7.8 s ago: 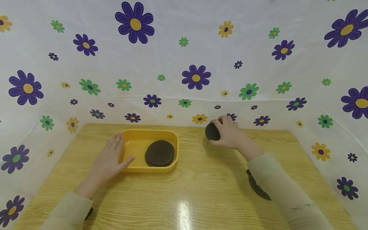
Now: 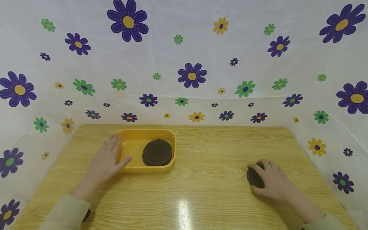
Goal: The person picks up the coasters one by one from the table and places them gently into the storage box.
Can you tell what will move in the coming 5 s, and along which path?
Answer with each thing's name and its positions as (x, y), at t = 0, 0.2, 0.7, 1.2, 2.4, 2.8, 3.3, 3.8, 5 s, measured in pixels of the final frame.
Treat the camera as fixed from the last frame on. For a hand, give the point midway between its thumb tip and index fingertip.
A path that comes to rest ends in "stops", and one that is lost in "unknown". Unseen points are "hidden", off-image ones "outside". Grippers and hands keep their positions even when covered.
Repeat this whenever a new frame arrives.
round black coaster: (262, 178) (261, 176) (249, 165) (229, 151) (179, 138) (167, 141) (157, 146) (157, 149) hidden
right hand: (247, 174) (247, 173) (238, 162) (219, 150) (172, 140) (160, 143) (150, 147) (149, 149) unknown

